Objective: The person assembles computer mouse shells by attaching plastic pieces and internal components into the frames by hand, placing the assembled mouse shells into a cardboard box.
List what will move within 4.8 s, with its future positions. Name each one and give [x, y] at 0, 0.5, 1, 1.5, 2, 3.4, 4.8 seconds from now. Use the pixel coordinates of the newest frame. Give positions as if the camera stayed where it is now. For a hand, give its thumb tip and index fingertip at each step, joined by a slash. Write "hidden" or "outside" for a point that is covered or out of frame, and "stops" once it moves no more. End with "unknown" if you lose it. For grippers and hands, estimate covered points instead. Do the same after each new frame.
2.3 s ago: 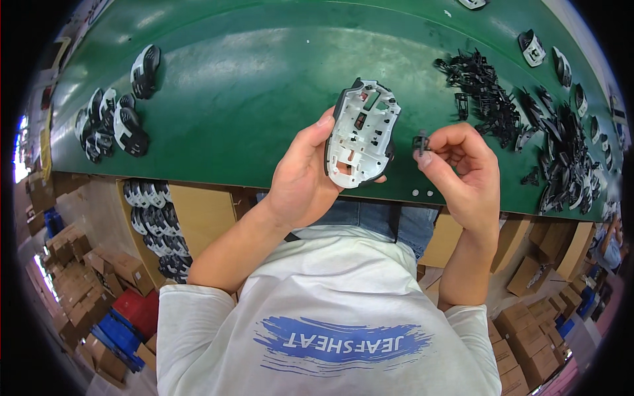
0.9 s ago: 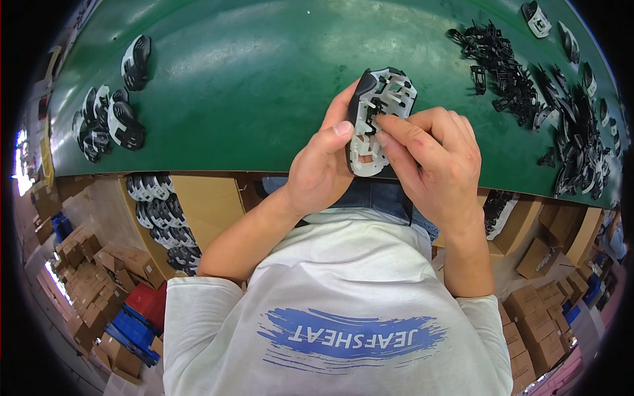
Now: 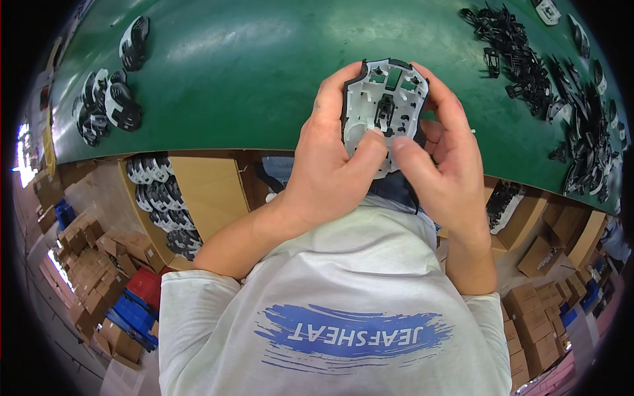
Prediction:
black and white mouse shell: [384, 114] [391, 120] [409, 118] [424, 114] [426, 132] [386, 112] [356, 104]
small black plastic insert: [384, 112] [388, 116] [400, 114] hidden hidden hidden [349, 104]
left hand: [372, 132]/[357, 71] [372, 134]/[368, 70] [385, 150]/[376, 64] [418, 184]/[391, 58] [421, 199]/[397, 58] [367, 121]/[377, 67] [308, 97]/[334, 55]
right hand: [398, 139]/[413, 71] [392, 134]/[408, 77] [410, 131]/[411, 73] [431, 135]/[403, 88] [427, 149]/[407, 92] [401, 183]/[384, 154] [406, 173]/[368, 138]

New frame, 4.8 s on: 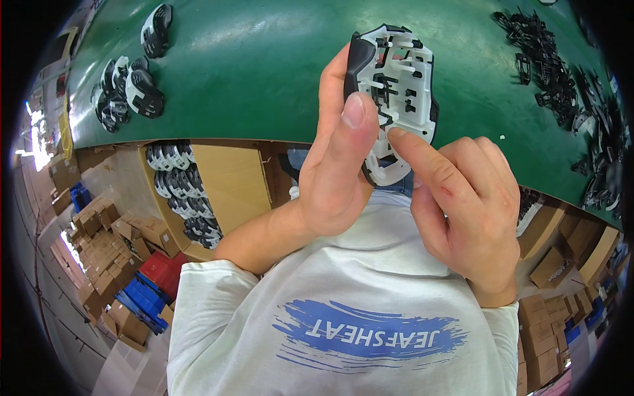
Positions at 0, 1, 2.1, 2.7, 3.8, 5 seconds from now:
black and white mouse shell: [391, 102] [181, 199] hidden hidden hidden hidden
black and white mouse shell: hidden hidden hidden hidden [440, 120] [451, 105]
small black plastic insert: [523, 68] [523, 68] [523, 68] [523, 68] [446, 119] [453, 106]
left hand: [345, 92]/[368, 50] [174, 196]/[175, 192] [124, 182]/[113, 183] unknown
right hand: [435, 176]/[402, 138] [407, 116]/[384, 77] [413, 117]/[404, 88] [523, 116]/[530, 114] [462, 125]/[473, 110] [478, 140]/[507, 88]

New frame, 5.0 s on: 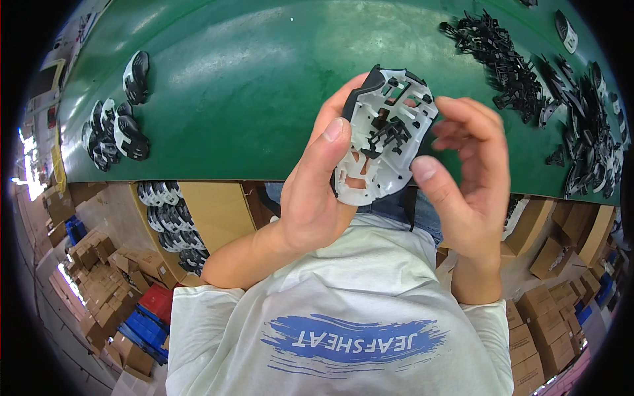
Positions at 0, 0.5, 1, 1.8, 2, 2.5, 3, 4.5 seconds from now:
black and white mouse shell: [383, 136] [391, 157] [388, 151] [374, 155] [389, 145] [377, 150] [389, 138] [320, 175]
small black plastic insert: [383, 137] [386, 155] [381, 149] [372, 154] [384, 146] [373, 149] [383, 138] [313, 180]
left hand: [334, 118]/[378, 81] [352, 140]/[385, 103] [342, 143]/[362, 97] [359, 172]/[334, 94] [365, 175]/[355, 123] [359, 166]/[358, 145] [375, 167]/[369, 134] [272, 174]/[318, 154]
right hand: [420, 161]/[443, 105] [408, 167]/[420, 107] [397, 176]/[421, 97] [380, 171]/[389, 110] [387, 160]/[413, 104] [376, 164]/[395, 112] [389, 150]/[402, 95] [339, 221]/[323, 152]

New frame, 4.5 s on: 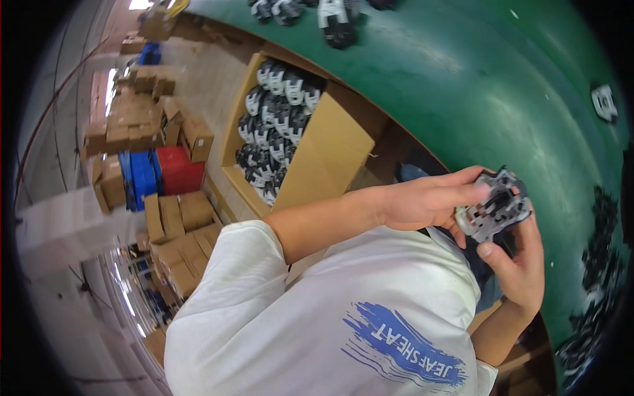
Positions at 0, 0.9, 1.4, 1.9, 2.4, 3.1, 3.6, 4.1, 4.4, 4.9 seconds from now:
black and white mouse shell: [494, 205] [250, 141] hidden hidden hidden hidden hidden hidden hidden hidden
black and white mouse shell: [604, 103] [604, 103] [604, 103] [596, 79] [540, 169] [546, 214] [542, 217] [537, 226] stops
small black plastic insert: hidden hidden hidden hidden [586, 251] [557, 266] [547, 225] [543, 226] [542, 223] [537, 229]
left hand: [484, 177]/[502, 190] [261, 138]/[238, 139] [245, 96]/[226, 89] unknown
right hand: [483, 245]/[501, 192] [530, 176]/[532, 146] [525, 223]/[534, 191] [556, 242]/[565, 229] [582, 251]/[592, 252] [558, 268]/[572, 260] [556, 212]/[561, 218] [549, 229]/[558, 224] [546, 227]/[555, 228] [541, 235]/[549, 234]

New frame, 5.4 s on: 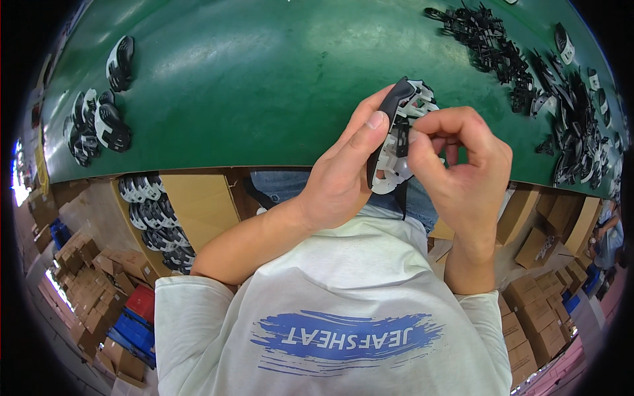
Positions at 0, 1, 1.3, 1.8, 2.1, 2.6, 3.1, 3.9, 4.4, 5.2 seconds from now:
black and white mouse shell: [400, 134] [400, 126] [418, 121] [399, 126] [394, 122] [332, 152] [265, 227] [185, 237] [176, 237] hidden
small black plastic insert: [402, 138] [395, 121] [414, 120] [396, 126] [391, 119] hidden hidden hidden hidden hidden
left hand: [371, 108]/[408, 92] [332, 103]/[387, 74] [398, 147]/[390, 87] [374, 143]/[375, 93] [376, 138]/[375, 96] [281, 182]/[316, 121] [247, 216]/[256, 186] [201, 240]/[169, 230] [183, 232]/[167, 237] outside
right hand: [414, 134]/[421, 126] [406, 153]/[430, 97] [416, 141]/[428, 90] [400, 145]/[415, 101] [396, 138]/[405, 96] [335, 165]/[324, 115] [277, 231]/[241, 216] [269, 206]/[249, 176] [294, 186]/[281, 162] [441, 115]/[440, 89]

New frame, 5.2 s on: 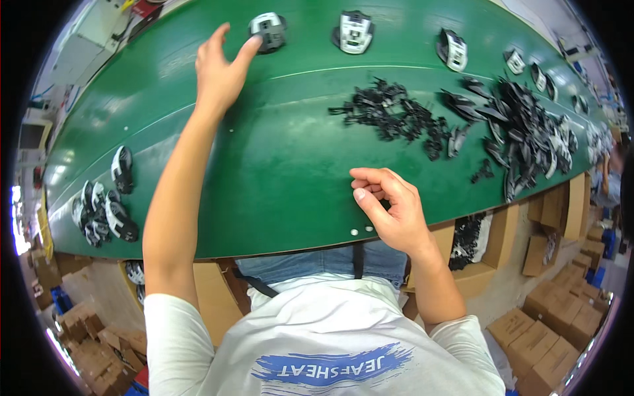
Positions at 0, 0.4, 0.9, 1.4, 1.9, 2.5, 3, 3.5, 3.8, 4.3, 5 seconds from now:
black and white mouse shell: [267, 32] [253, 44] [265, 187] [307, 209] [315, 214] [317, 220] [306, 242] [306, 241] [310, 244] [299, 235] [302, 216]
small black plastic insert: hidden hidden [404, 147] [322, 211] [316, 224] [312, 223] [306, 246] [310, 245] [313, 244] [299, 232] [306, 205]
left hand: [249, 45]/[221, 34] [246, 38]/[243, 31] [236, 192]/[275, 158] [281, 228]/[309, 173] [293, 241]/[310, 172] [297, 253]/[315, 177] [305, 269]/[290, 179] [317, 263]/[292, 192] [324, 269]/[304, 209] [322, 256]/[271, 214] [301, 222]/[295, 182]
right hand: [359, 195]/[354, 174] [409, 150]/[420, 135] [412, 151]/[413, 141] [337, 224]/[340, 220] [331, 235]/[331, 232] [326, 243]/[329, 236] [336, 256]/[336, 237] [334, 252]/[335, 242] [333, 247]/[327, 236] [322, 237]/[321, 183] [311, 221]/[318, 149]

